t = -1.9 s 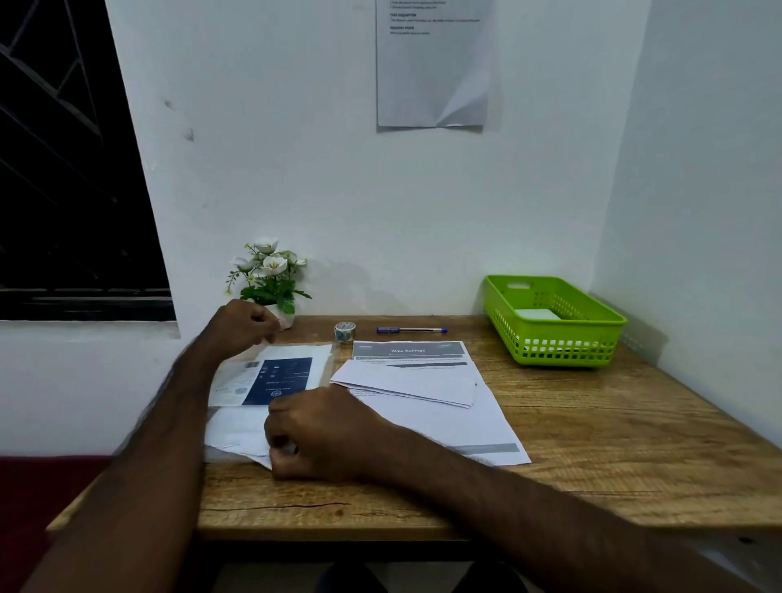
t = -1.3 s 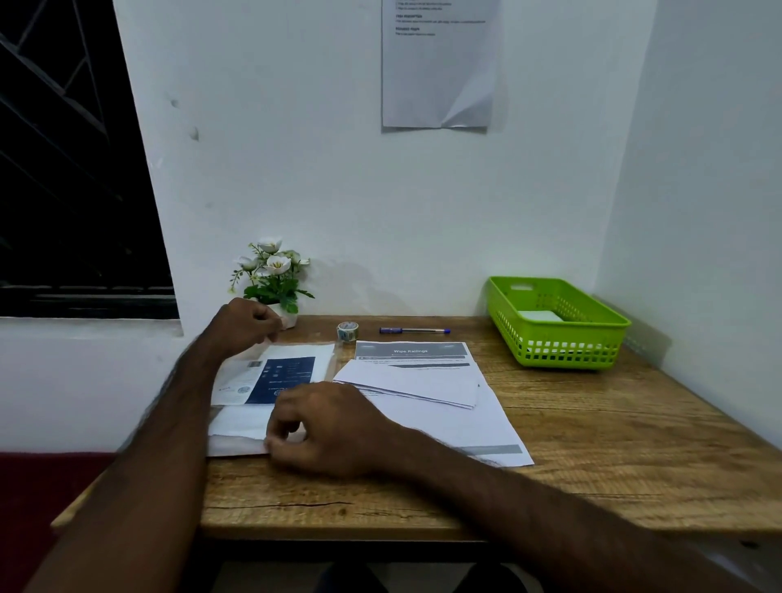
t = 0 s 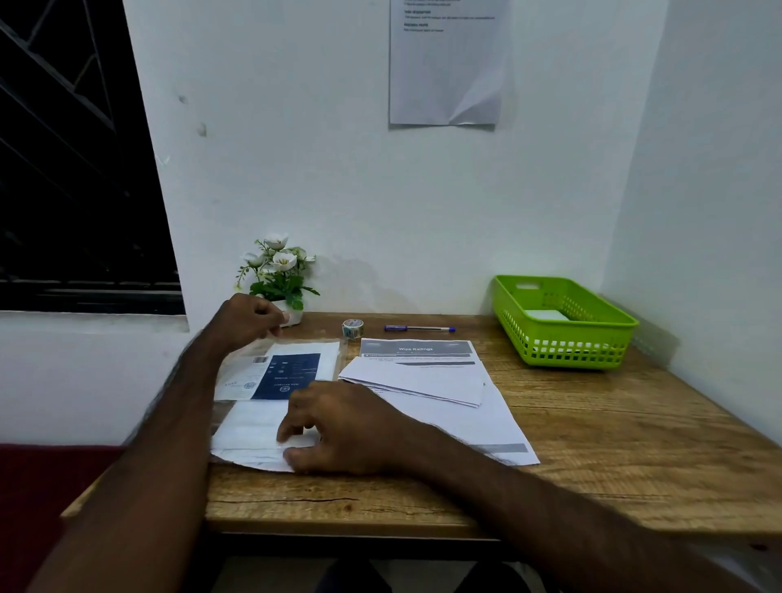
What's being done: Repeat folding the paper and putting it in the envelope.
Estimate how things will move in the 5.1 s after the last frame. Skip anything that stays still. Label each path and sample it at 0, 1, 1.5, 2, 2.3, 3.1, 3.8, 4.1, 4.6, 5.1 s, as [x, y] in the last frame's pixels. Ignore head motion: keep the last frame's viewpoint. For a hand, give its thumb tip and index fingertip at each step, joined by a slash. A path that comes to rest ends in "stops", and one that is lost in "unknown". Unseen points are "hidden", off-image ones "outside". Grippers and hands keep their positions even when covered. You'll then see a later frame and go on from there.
white envelope: [257, 428] [264, 410] [285, 344] [362, 257] [386, 254] [378, 280] [380, 350] [361, 372] [325, 367] [331, 368]
folded white paper: [414, 381] [414, 381] [414, 381] [414, 381] [414, 381] [414, 381] [414, 381] [414, 381] [414, 381] [446, 381]
right hand: [285, 450]/[281, 434] [291, 390]/[292, 384] [340, 292]/[339, 293] [453, 187]/[450, 194] [466, 209]/[462, 215] [434, 305]/[428, 294] [412, 346]/[405, 340] [409, 352]/[409, 346] [435, 343]/[439, 351] [462, 391]/[479, 374]

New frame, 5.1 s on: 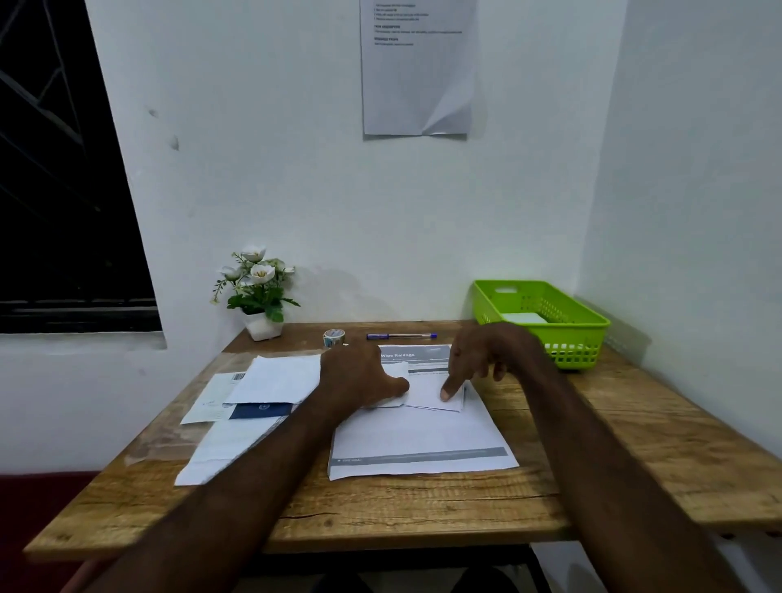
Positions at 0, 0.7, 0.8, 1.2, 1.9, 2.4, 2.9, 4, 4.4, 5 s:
white envelope: [312, 380] [310, 381] [310, 381] [307, 383] [302, 374] [300, 375] [296, 374] [293, 379] [294, 379] [302, 378]
folded white paper: [424, 389] [429, 390] [427, 390] [425, 387] [436, 280] [447, 336] [439, 344] [409, 356] [408, 355] [402, 350]
left hand: [407, 378]/[378, 362] [398, 372]/[380, 366] [398, 368]/[377, 362] [387, 365]/[384, 354] [375, 372]/[368, 387] [371, 371]/[369, 391] [375, 367]/[366, 381] [369, 355]/[353, 362] [370, 357]/[355, 360] [396, 351]/[377, 362]
right hand: [443, 398]/[461, 379] [444, 395]/[454, 383] [442, 393]/[448, 382] [431, 388]/[438, 381] [482, 271]/[476, 276] [486, 305]/[487, 309] [489, 314]/[488, 321] [430, 342]/[434, 351] [426, 345]/[427, 350] [402, 362]/[397, 371]

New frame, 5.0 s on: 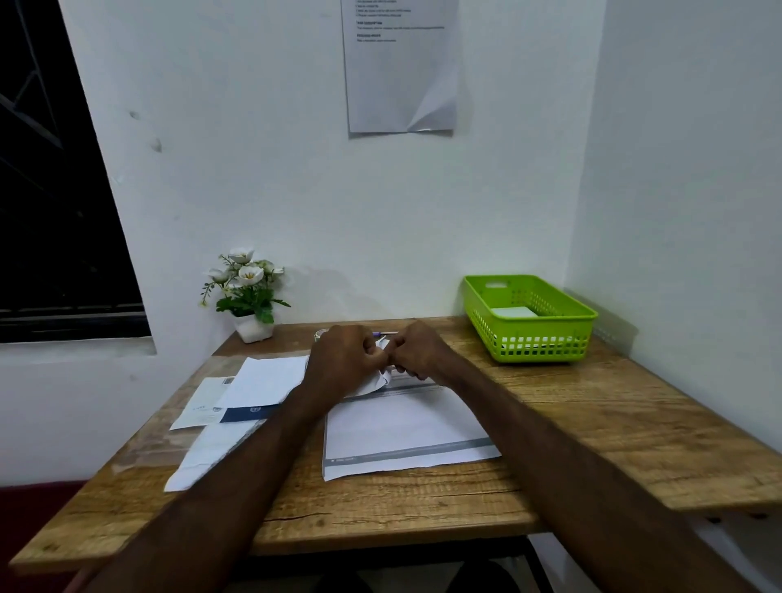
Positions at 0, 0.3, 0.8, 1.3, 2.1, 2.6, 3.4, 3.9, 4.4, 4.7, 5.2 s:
left hand: [387, 349]/[368, 360] [387, 341]/[361, 363] [379, 356]/[360, 371] [374, 356]/[358, 374] [370, 370]/[357, 383] [381, 376]/[376, 379] [381, 380]/[374, 381] [385, 386]/[383, 385] [374, 380]/[381, 380] [379, 358]/[372, 360] [383, 352]/[369, 359]
right hand: [393, 360]/[388, 368] [384, 370]/[373, 360] [377, 373]/[374, 375] [400, 371]/[376, 378] [402, 372]/[400, 386] [395, 378]/[396, 376] [384, 376]/[394, 375] [384, 364]/[404, 360] [386, 374]/[411, 380] stops

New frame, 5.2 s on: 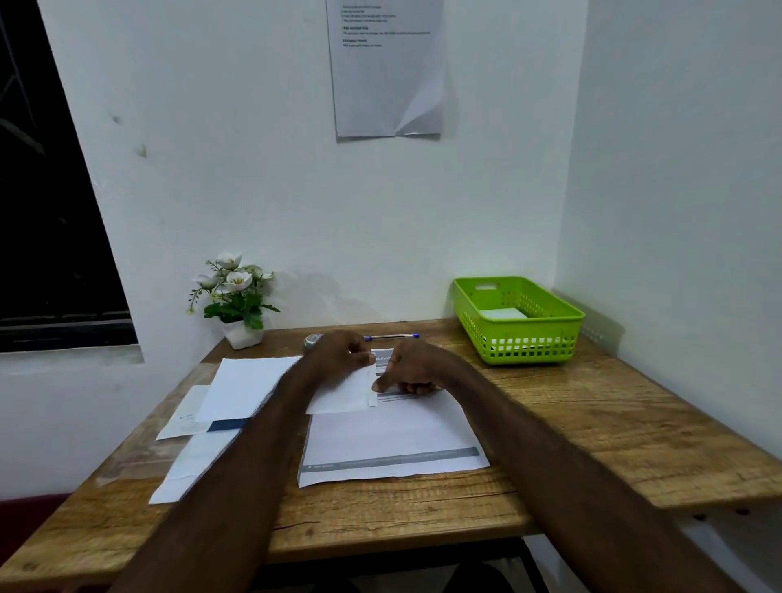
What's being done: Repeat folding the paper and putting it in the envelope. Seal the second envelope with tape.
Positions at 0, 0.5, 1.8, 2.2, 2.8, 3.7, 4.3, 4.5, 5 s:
white envelope: [283, 384] [281, 371] [353, 358] [356, 366] [364, 414] stops
small patterned tape roll: [313, 340] hidden hidden hidden [316, 343] [333, 324] [368, 311] stops
left hand: [373, 356]/[359, 364] [365, 323]/[362, 333] [343, 308]/[332, 340] [343, 335]/[343, 353] [294, 346]/[312, 332] [338, 327]/[334, 330] [363, 311]/[368, 311] stops
right hand: [375, 384]/[399, 387] [365, 359]/[377, 368] [412, 320]/[411, 328] [414, 316]/[414, 318] [392, 352]/[407, 358] [391, 356]/[396, 363] [370, 307]/[378, 294] [373, 309]/[377, 297] [378, 307]/[378, 298]

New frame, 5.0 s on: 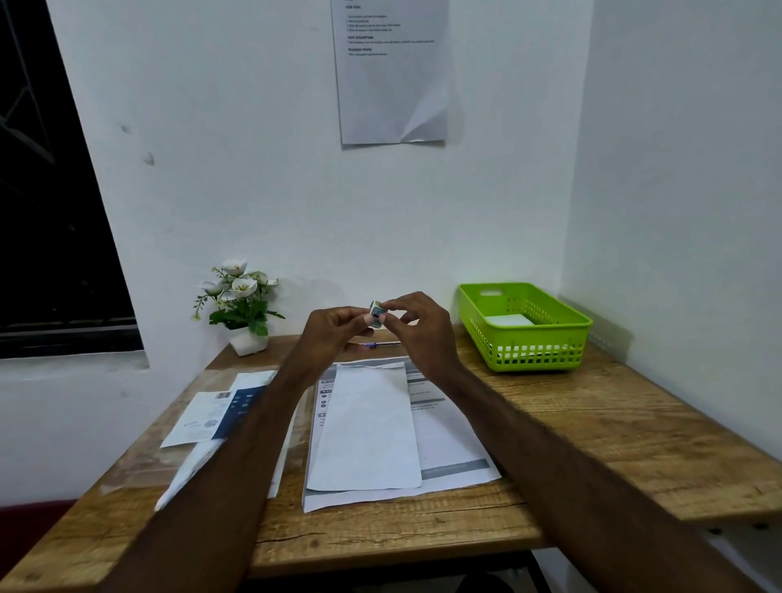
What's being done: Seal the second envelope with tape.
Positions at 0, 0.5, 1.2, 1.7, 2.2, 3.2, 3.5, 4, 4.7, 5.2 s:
white envelope: [367, 425] [367, 425] [367, 425] [367, 425] [367, 425] [365, 428] [364, 430] [378, 431] [382, 434] [383, 422]
small patterned tape roll: [376, 314] [378, 315] [372, 311] [368, 308] [342, 327] hidden hidden [315, 352] stops
small piece of patterned tape: hidden hidden hidden [376, 314] [385, 308] [390, 362] [390, 366] [391, 370] [394, 363] [398, 353]
left hand: [371, 318]/[376, 315] [374, 338]/[378, 321] [375, 326]/[374, 319] [370, 321]/[369, 313] [338, 332]/[343, 334] [361, 366]/[357, 365] [366, 370]/[355, 373] [374, 373]/[352, 371] [378, 364]/[376, 373] [377, 348]/[384, 346]
right hand: [383, 314]/[383, 305] [387, 313]/[386, 310] [382, 312]/[385, 309] [378, 313]/[382, 310] [386, 311]/[391, 309] [390, 369]/[396, 362] [392, 373]/[397, 366] [389, 377]/[394, 369] [398, 365]/[399, 362] [407, 356]/[408, 342]

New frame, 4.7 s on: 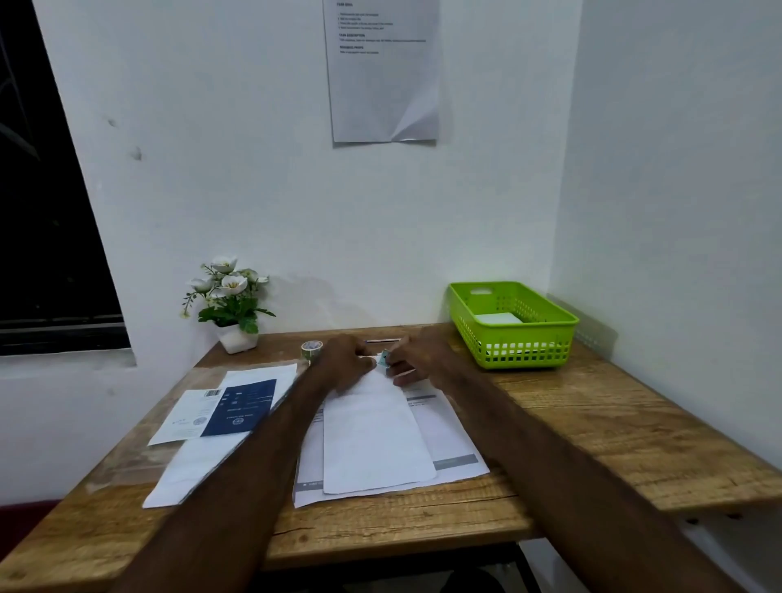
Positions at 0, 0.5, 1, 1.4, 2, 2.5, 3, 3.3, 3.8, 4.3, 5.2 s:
white envelope: [371, 430] [372, 418] [373, 416] [373, 416] [374, 415] [375, 413] [376, 414] [376, 414] [375, 414] [373, 402] [372, 397]
small piece of patterned tape: [384, 361] [388, 350] [386, 348] [383, 345] [384, 340] [384, 339] [385, 339] [384, 338] [383, 338] [392, 329] [391, 322]
left hand: [368, 362]/[366, 371] [367, 345]/[374, 344] [384, 343]/[378, 340] [377, 337]/[374, 338] [378, 336]/[375, 338] [378, 335]/[374, 333] [378, 334]/[376, 333] [377, 332]/[376, 332] [374, 328]/[379, 326] [357, 320]/[349, 336] [347, 308]/[351, 323]
right hand: [388, 362]/[389, 359] [397, 353]/[398, 339] [390, 352]/[395, 338] [383, 347]/[395, 337] [384, 349]/[393, 342] [380, 346]/[397, 338] [380, 346]/[400, 337] [379, 338]/[390, 346] [378, 329]/[378, 335] [391, 322]/[391, 329] [385, 329]/[382, 333]

